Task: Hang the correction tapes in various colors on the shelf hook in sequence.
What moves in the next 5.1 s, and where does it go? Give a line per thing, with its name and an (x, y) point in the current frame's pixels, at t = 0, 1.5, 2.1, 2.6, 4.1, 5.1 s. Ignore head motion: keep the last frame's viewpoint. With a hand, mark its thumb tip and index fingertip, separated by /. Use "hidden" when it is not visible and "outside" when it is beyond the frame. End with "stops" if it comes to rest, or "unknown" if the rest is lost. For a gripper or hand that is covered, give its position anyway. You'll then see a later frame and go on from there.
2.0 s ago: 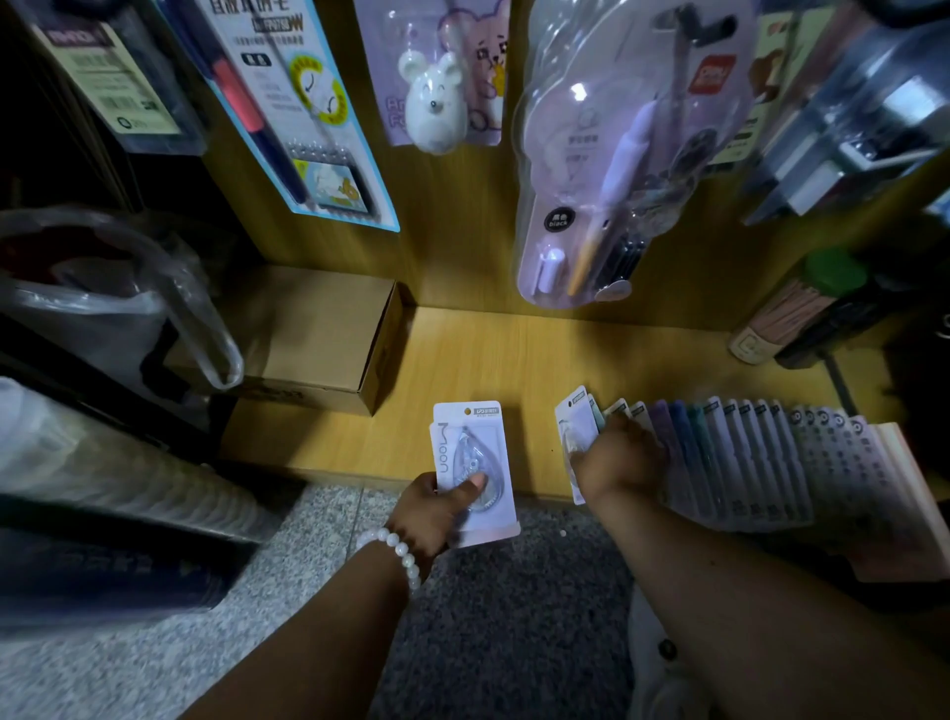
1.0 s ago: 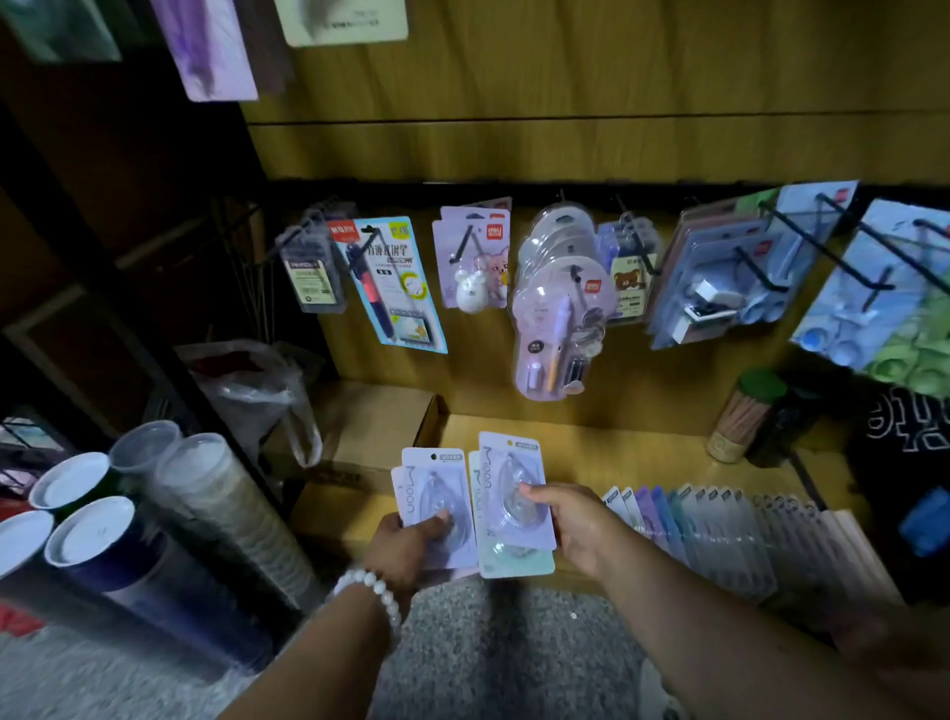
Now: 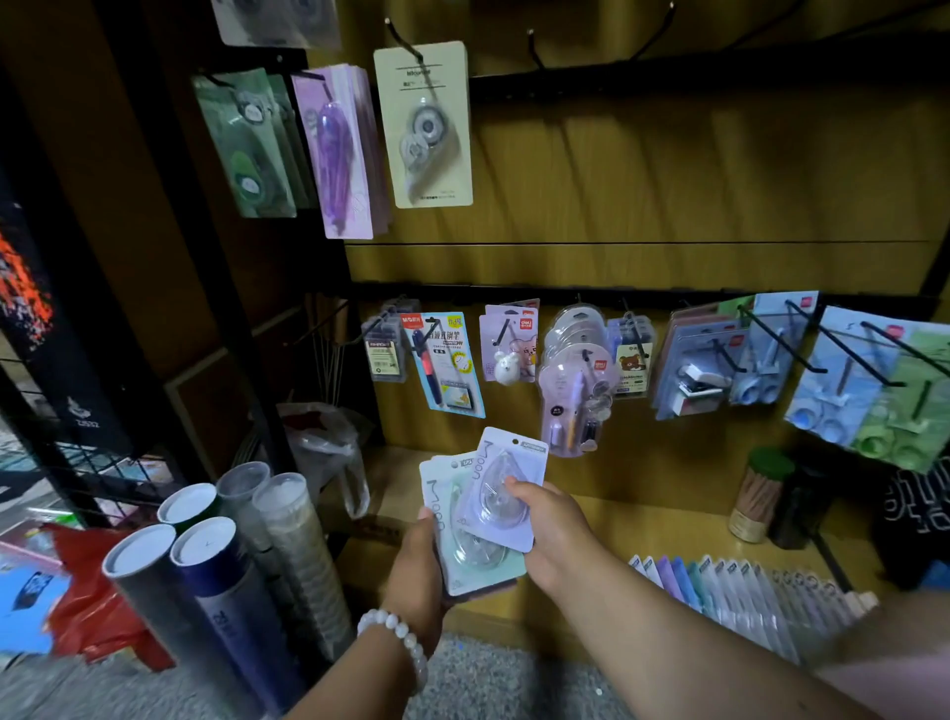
lavender Moon correction tape pack: (500, 490) (530, 114) (535, 114) (535, 114) hidden hidden
mint green Moon correction tape pack: (469, 528) (459, 394) (470, 414) (499, 423) (523, 111) (536, 120)
lavender Moon correction tape pack: hidden hidden hidden (444, 433) (459, 388) (465, 378)
left hand: (435, 503)/(482, 503) (445, 358)/(464, 379) (459, 379)/(475, 397) (448, 402)/(480, 415) (460, 366)/(471, 388) (463, 355)/(471, 376)
right hand: (498, 480)/(497, 472) (545, 100)/(564, 113) (498, 310)/(517, 337) (489, 410)/(489, 418) (533, 91)/(546, 96) (554, 163)/(584, 168)

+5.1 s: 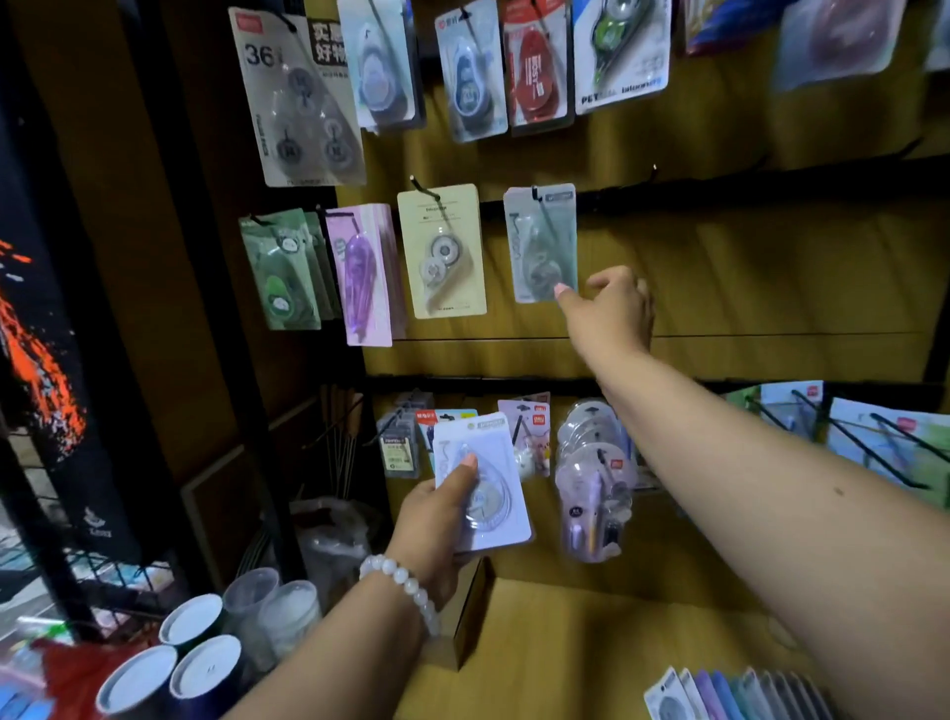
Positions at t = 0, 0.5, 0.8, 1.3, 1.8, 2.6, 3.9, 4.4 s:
lavender Moon correction tape pack: (482, 482) (503, 514) (526, 486) (541, 272) (527, 249) (540, 250) hidden hidden
pink Moon correction tape pack: hidden (457, 495) (466, 511) (476, 482) (476, 484) (491, 488) (541, 232) (533, 245)
left hand: (480, 461)/(488, 479) (496, 485)/(506, 505) (475, 496)/(485, 504) (471, 477)/(479, 479) (471, 475)/(469, 476) (476, 470)/(482, 478) (445, 515)/(446, 535) (453, 517)/(455, 531)
right hand: (560, 282)/(587, 283) (503, 494)/(510, 507) (529, 471)/(532, 483) (554, 258)/(557, 267) (540, 230)/(542, 248) (547, 261)/(561, 279) (547, 228)/(546, 241) (538, 239)/(540, 253)

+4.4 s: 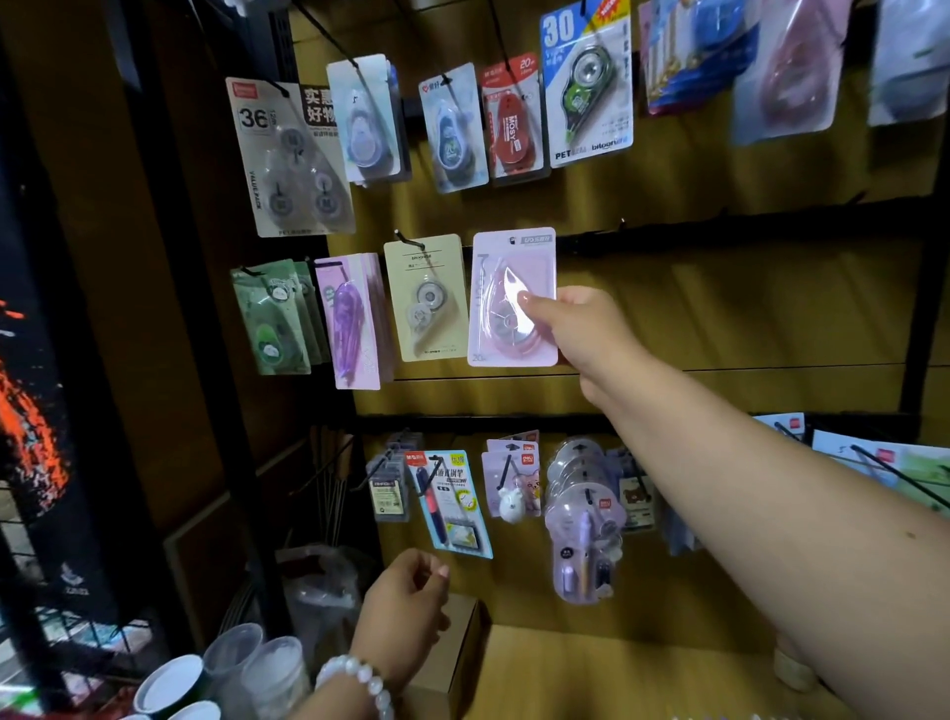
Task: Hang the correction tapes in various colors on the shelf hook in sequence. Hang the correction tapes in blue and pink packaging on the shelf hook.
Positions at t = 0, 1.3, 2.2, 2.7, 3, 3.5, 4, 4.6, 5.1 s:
blue correction tape on white 12m card: outside outside outside outside outside (608, 719) (564, 717) (565, 654) (626, 361)
yellow correction tape on white 12m card: outside outside outside outside outside outside (520, 713) (496, 635) (526, 576)
left hand: (441, 568)/(443, 583) (531, 660)/(520, 667) outside outside outside outside (528, 719)/outside (515, 629)/(533, 628) (530, 559)/(542, 567)
right hand: (516, 292)/(519, 305) (569, 608)/(600, 638) outside outside outside (603, 717)/(628, 718) (561, 715)/(564, 708) (561, 637)/(562, 635) (619, 354)/(619, 359)

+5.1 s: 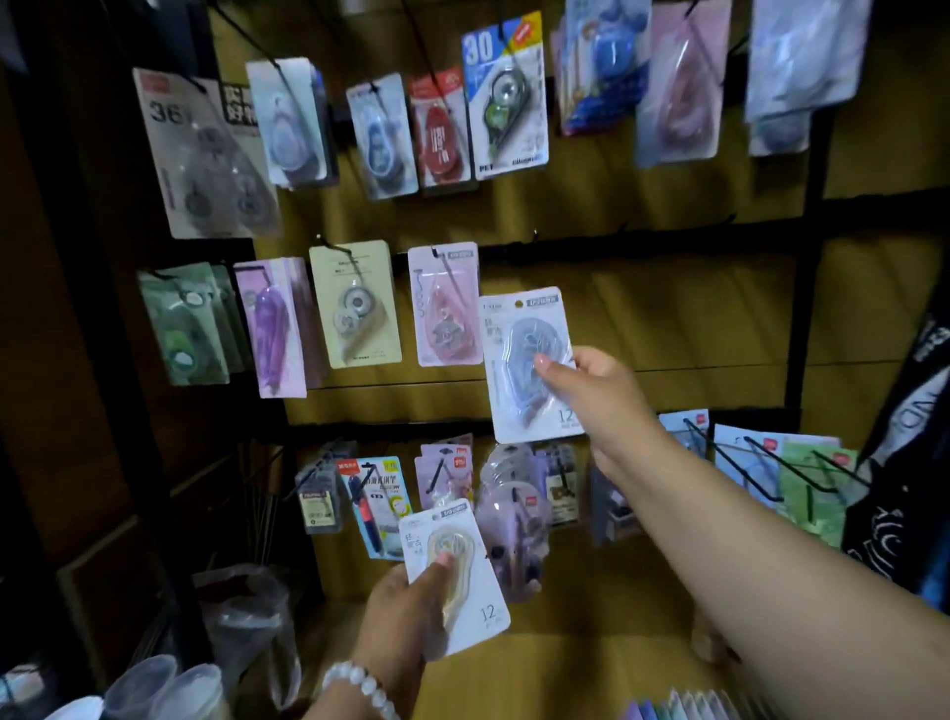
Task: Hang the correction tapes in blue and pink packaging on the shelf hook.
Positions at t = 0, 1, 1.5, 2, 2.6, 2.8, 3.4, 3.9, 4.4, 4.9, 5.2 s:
blue correction tape on white 12m card: (531, 365) (531, 299) (531, 292) (531, 292) hidden hidden hidden hidden hidden hidden hidden
yellow correction tape on white 12m card: (453, 579) (475, 564) (492, 579) (529, 407) (539, 300) (533, 297) stops
left hand: (454, 561)/(466, 568) (470, 542)/(475, 551) (485, 556)/(492, 568) (452, 580)/(444, 595) (466, 573)/(452, 583) (469, 586)/(455, 592) (485, 597)/(470, 608) (506, 648)/(492, 654) outside/(518, 718) outside outside
right hand: (532, 360)/(532, 364) (540, 312)/(560, 329) (502, 560)/(501, 577) (523, 388)/(534, 413) (543, 277)/(544, 290) (537, 279)/(542, 295) (557, 341)/(552, 374) (564, 550)/(588, 586) (656, 661)/(684, 698) outside outside

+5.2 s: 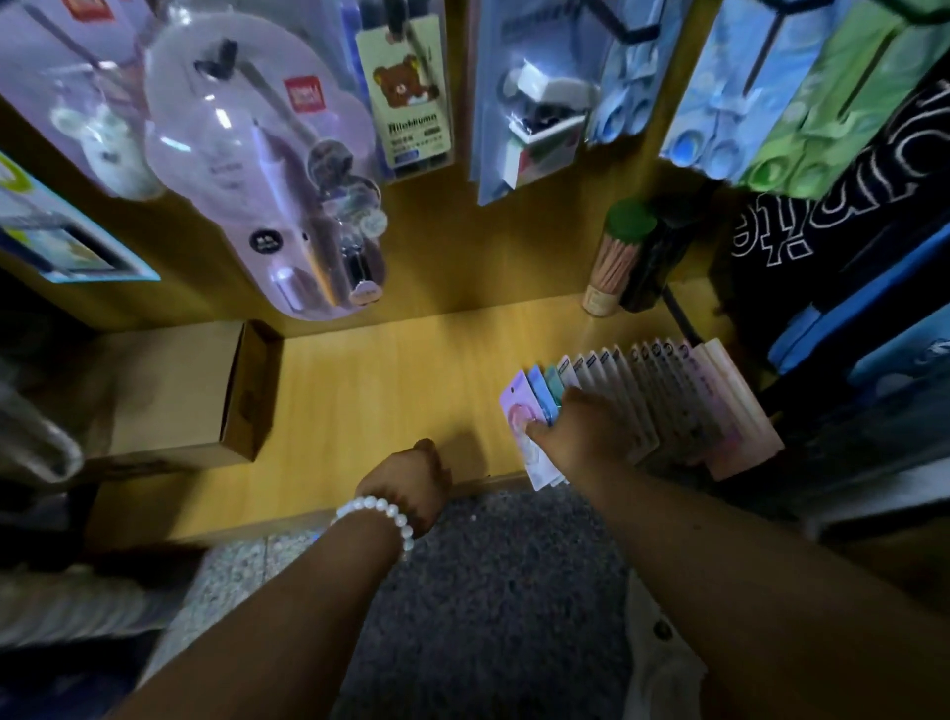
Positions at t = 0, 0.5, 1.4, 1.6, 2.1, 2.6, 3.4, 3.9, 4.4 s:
purple-pink gradient correction tape pack: (528, 428) (489, 393) (466, 445) (455, 443) (419, 476) hidden hidden hidden hidden
blue gradient correction tape pack: (543, 395) (532, 394) (492, 417) (484, 414) (454, 520) (449, 527) (510, 602) (508, 544) (492, 446)
teal gradient correction tape pack: (558, 384) (558, 384) (551, 393) (556, 409) (514, 395) (481, 366) (507, 387) (622, 102) hidden
left hand: (446, 457)/(430, 457) (453, 469)/(436, 464) (456, 435)/(463, 441) (448, 440)/(464, 435) (423, 434)/(432, 432) (409, 432)/(410, 431) (461, 412)/(478, 397) (417, 224)/(457, 247) unknown
right hand: (520, 411)/(559, 402) (517, 415)/(548, 413) (537, 397)/(554, 411) (565, 412)/(589, 415) (547, 379)/(549, 390) (535, 354)/(531, 388) (532, 414)/(554, 438) outside/(736, 30) unknown

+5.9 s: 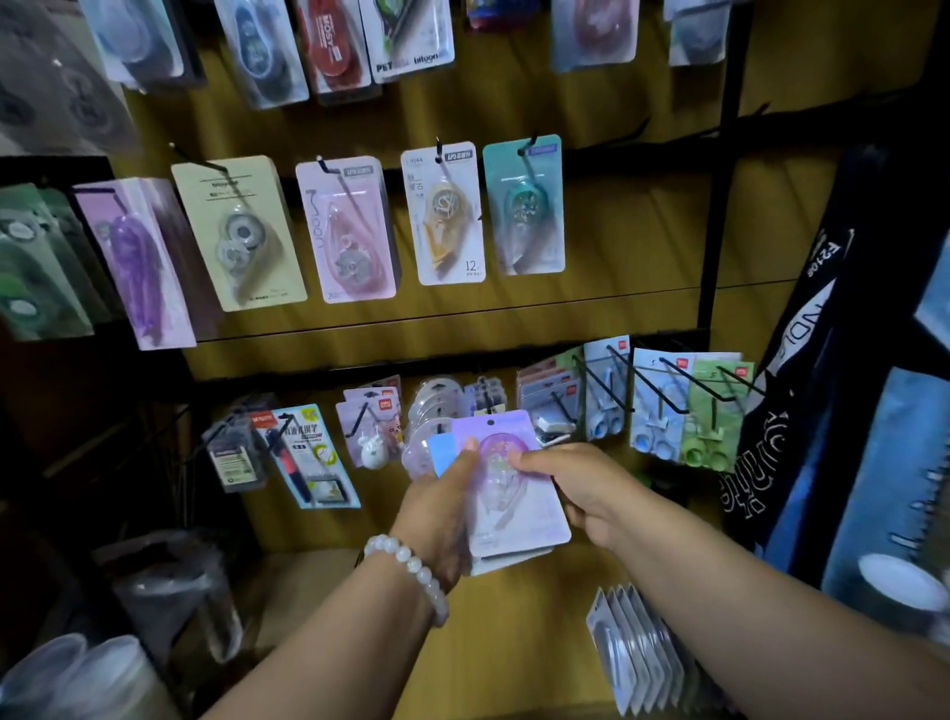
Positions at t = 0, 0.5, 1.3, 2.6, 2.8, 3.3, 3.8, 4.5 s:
purple-pink gradient correction tape pack: (508, 482) (547, 305) (535, 210) (526, 207) (526, 207) hidden hidden hidden
blue gradient correction tape pack: (447, 456) (462, 501) (471, 496) (517, 463) (538, 364) (545, 199) (533, 213) (528, 214)
left hand: (485, 440)/(504, 468) (471, 478)/(467, 468) (482, 472)/(470, 462) (468, 467)/(471, 492) (460, 475)/(459, 497) (462, 466)/(462, 479) (471, 477)/(468, 489) (485, 501)/(478, 511)
right hand: (508, 464)/(512, 476) (549, 290)/(558, 303) (547, 187)/(548, 205) (514, 433)/(520, 446) (538, 332)/(544, 349) (550, 160)/(550, 178) (541, 177)/(552, 206) (552, 292)/(549, 320)

